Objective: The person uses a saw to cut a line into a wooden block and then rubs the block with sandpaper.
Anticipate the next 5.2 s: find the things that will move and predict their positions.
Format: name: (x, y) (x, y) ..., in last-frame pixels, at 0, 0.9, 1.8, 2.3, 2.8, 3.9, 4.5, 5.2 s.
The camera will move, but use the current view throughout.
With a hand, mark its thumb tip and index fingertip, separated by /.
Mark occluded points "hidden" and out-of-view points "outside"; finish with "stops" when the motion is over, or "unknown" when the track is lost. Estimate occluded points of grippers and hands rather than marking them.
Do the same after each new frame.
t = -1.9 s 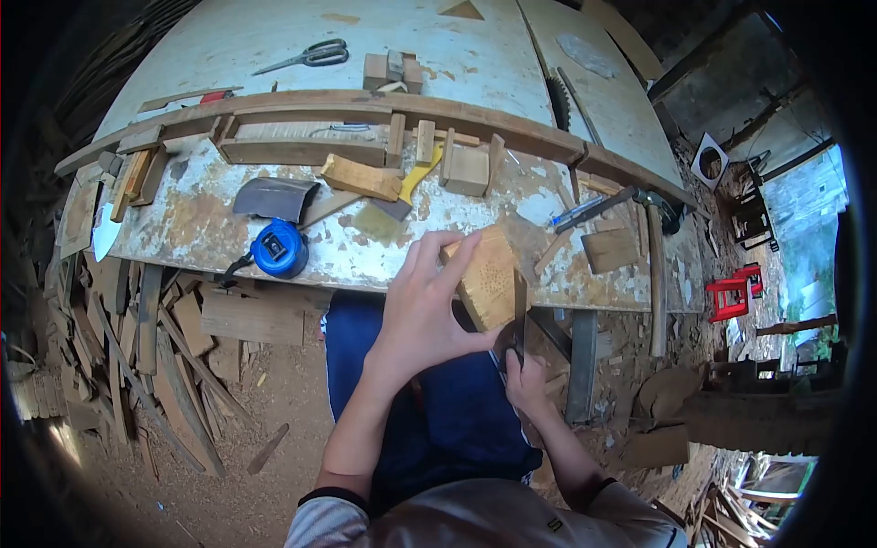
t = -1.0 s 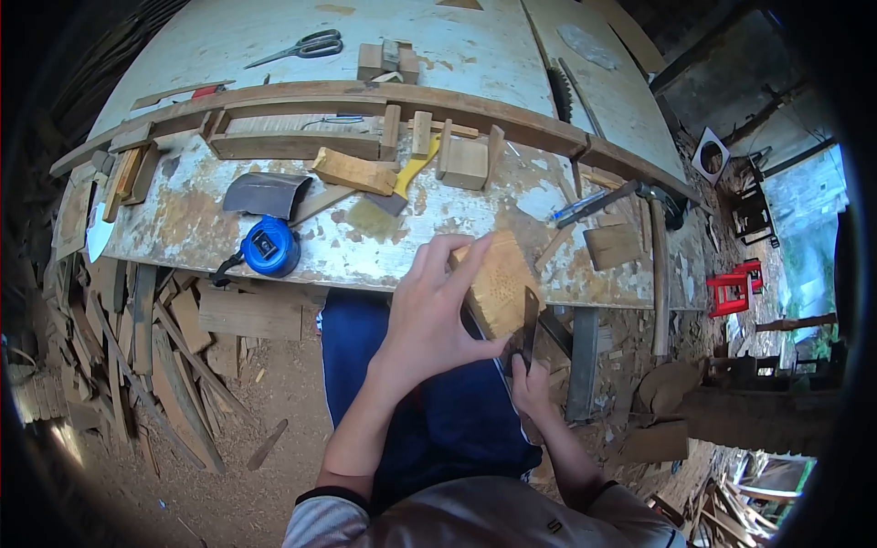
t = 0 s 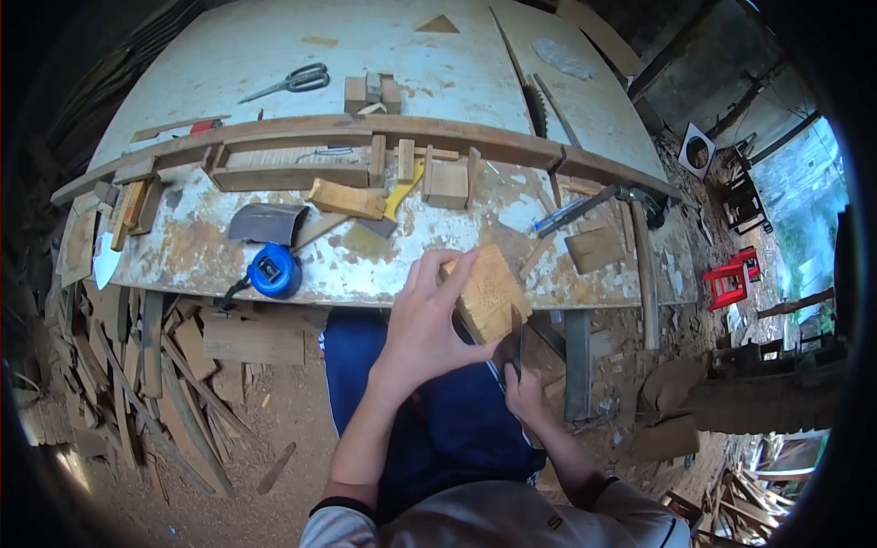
light square wooden block: (489, 293) (489, 288) (487, 286) (497, 293) (499, 284) (488, 268) stops
narrow hand saw with dark handle: (515, 348) (512, 338) (513, 333) (520, 340) (503, 345) (501, 323) stops
left hand: (486, 341)/(477, 252) (483, 334)/(474, 245) (484, 337)/(477, 248) (494, 340)/(485, 250) (494, 329)/(479, 243) (484, 315)/(473, 225) stops
right hand: (506, 363)/(505, 371) (505, 357)/(504, 365) (508, 356)/(509, 356) (511, 357)/(511, 360) (508, 376)/(506, 387) (504, 376)/(500, 399) (510, 376)/(506, 392) (514, 373)/(511, 380)

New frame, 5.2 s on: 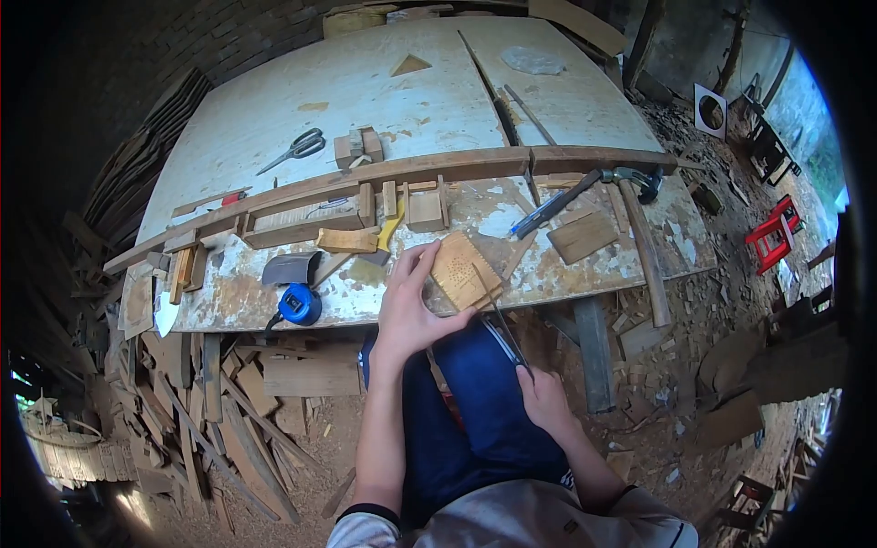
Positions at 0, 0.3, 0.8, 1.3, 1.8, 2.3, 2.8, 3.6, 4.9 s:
narrow hand saw with dark handle: (504, 326) (506, 321) (510, 320) (517, 335) (517, 335) (511, 315) (514, 321) (538, 314) (542, 311)
left hand: (469, 314)/(439, 243) (469, 314)/(440, 244) (469, 315)/(439, 244) (467, 312)/(440, 242) (469, 320)/(443, 247) (468, 319)/(444, 248) (468, 321)/(442, 248) (479, 321)/(481, 289) (441, 293)/(433, 288)

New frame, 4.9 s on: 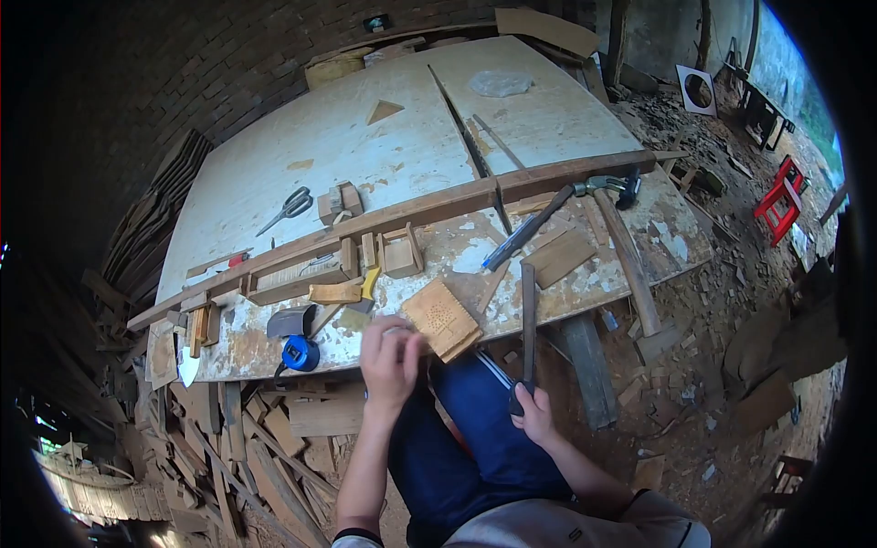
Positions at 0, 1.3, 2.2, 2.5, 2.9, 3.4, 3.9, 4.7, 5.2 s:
light square wooden block: (440, 319) (424, 318) (423, 320) (419, 315) (432, 318) stops
narrow hand saw with dark handle: (529, 336) (504, 349) (502, 348) (504, 350) (512, 357) (495, 338) (497, 346) stops
left hand: (415, 334)/(406, 330) (435, 351)/(385, 287) (433, 350)/(381, 289) (429, 345)/(379, 288) (431, 350)/(401, 301) (436, 355)/(411, 305) stops
right hand: (518, 384)/(519, 406) (507, 393)/(506, 399) (511, 389)/(512, 388) (512, 386)/(514, 390) (516, 391)/(523, 400) (503, 384)/(508, 393) (499, 388)/(502, 410) (504, 387)/(510, 398) (503, 388)/(509, 399)

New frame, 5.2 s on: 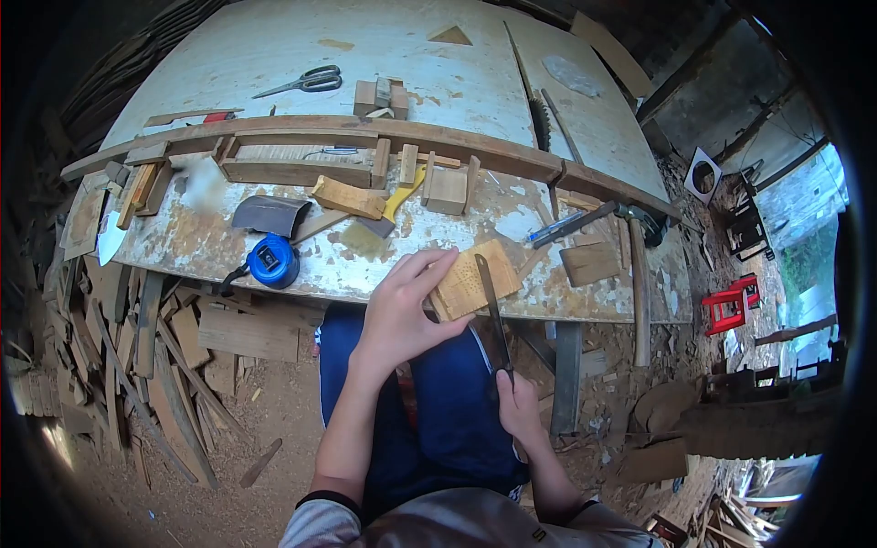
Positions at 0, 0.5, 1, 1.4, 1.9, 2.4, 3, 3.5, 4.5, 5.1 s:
narrow hand saw with dark handle: (496, 326) (495, 308) (488, 309) (493, 304) (495, 317) (497, 319) (498, 306) (505, 326) (479, 308) (479, 303)
right hand: (498, 372)/(496, 385) (486, 361)/(483, 384) (485, 357)/(480, 383) (493, 358)/(489, 382) (497, 362)/(497, 379) (499, 366)/(498, 379) (496, 355)/(495, 370) (495, 355)/(497, 370) (489, 359)/(486, 365) (489, 353)/(486, 355)

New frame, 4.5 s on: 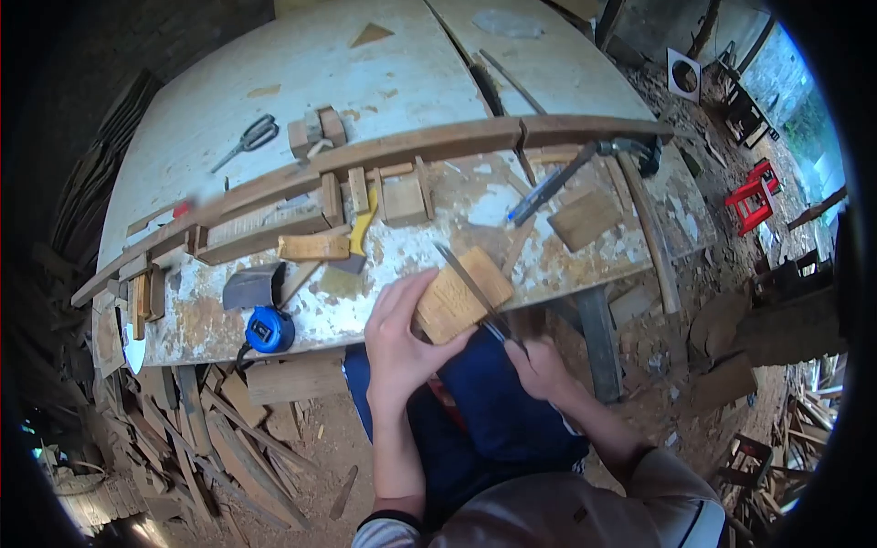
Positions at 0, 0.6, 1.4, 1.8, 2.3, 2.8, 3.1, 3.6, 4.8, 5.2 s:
light square wooden block: (462, 295) (455, 297) (432, 298) (426, 296) (449, 308) (468, 339) (473, 350) (504, 327) (504, 254) (504, 254)
narrow hand saw with dark handle: (484, 301) (483, 296) (512, 312) (508, 312) (493, 297) (477, 287) (477, 290) (503, 275) (631, 193) (631, 193)
left hand: (466, 331)/(434, 275) (463, 327)/(432, 270) (459, 321)/(419, 268) (454, 320)/(416, 266) (460, 326)/(427, 270) (460, 322)/(422, 270) (460, 322)/(421, 269) (462, 318)/(420, 267) (414, 296)/(372, 258) (265, 289)/(251, 274)
right hand: (507, 350)/(509, 355) (505, 345)/(506, 346) (513, 347)/(513, 351) (513, 359)/(514, 368) (510, 350)/(515, 363) (497, 352)/(521, 380) (497, 353)/(515, 381) (531, 359)/(520, 362) (567, 259)/(563, 232) (568, 258)/(564, 235)

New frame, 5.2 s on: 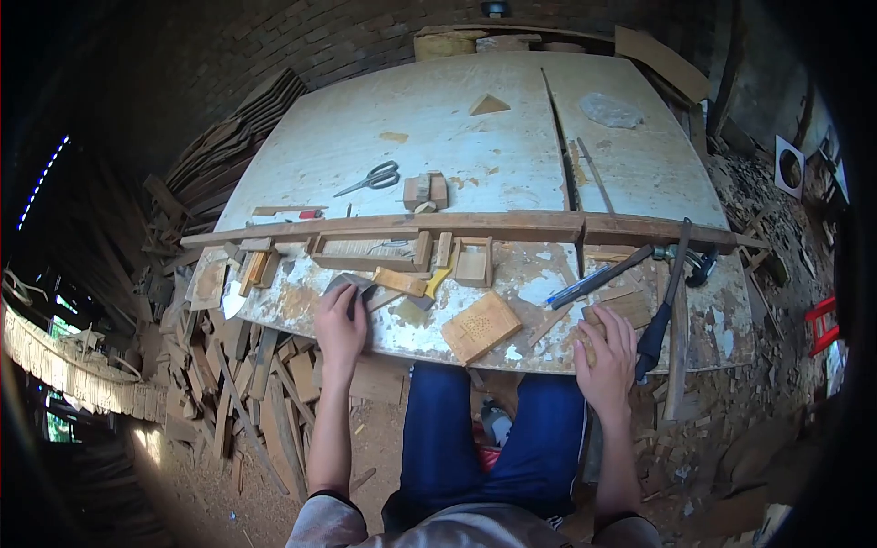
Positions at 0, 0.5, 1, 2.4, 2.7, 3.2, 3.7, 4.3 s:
light square wooden block: (481, 327) (481, 327) (481, 327) (480, 313) (479, 315) (479, 314) (472, 318) (462, 335)
dark gray sandpaper sheet: (351, 286) (473, 344) (467, 328) (481, 326) (479, 326) (478, 323) (492, 309) (490, 289)
left hand: (356, 299)/(350, 285) (448, 329)/(447, 315) (434, 338)/(440, 316) (487, 352)/(429, 293) stops
right hand: (582, 345)/(585, 325) (473, 400)/(446, 382) (468, 370)/(440, 353) (474, 362)/(466, 331) (478, 356)/(472, 325) (473, 350)/(472, 319) (483, 340)/(483, 308) (477, 334)/(475, 304)

